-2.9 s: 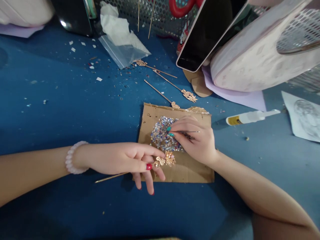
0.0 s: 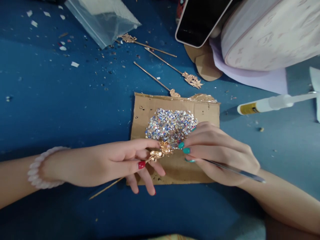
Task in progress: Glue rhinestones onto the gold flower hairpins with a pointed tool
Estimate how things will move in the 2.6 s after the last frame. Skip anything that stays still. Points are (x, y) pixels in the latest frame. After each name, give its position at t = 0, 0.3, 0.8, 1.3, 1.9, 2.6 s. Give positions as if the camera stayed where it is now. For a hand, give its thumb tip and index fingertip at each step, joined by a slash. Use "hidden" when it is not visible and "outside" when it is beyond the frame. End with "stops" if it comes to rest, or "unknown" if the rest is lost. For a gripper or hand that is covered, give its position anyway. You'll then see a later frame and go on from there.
pointed metal tool: (220, 165) (220, 164) (221, 164) (220, 164) (220, 164) (226, 157)
right hand: (190, 156)/(185, 160) (189, 155)/(186, 159) (192, 157)/(187, 158) (190, 156)/(186, 157) (191, 156)/(186, 158) (192, 151)/(190, 152)

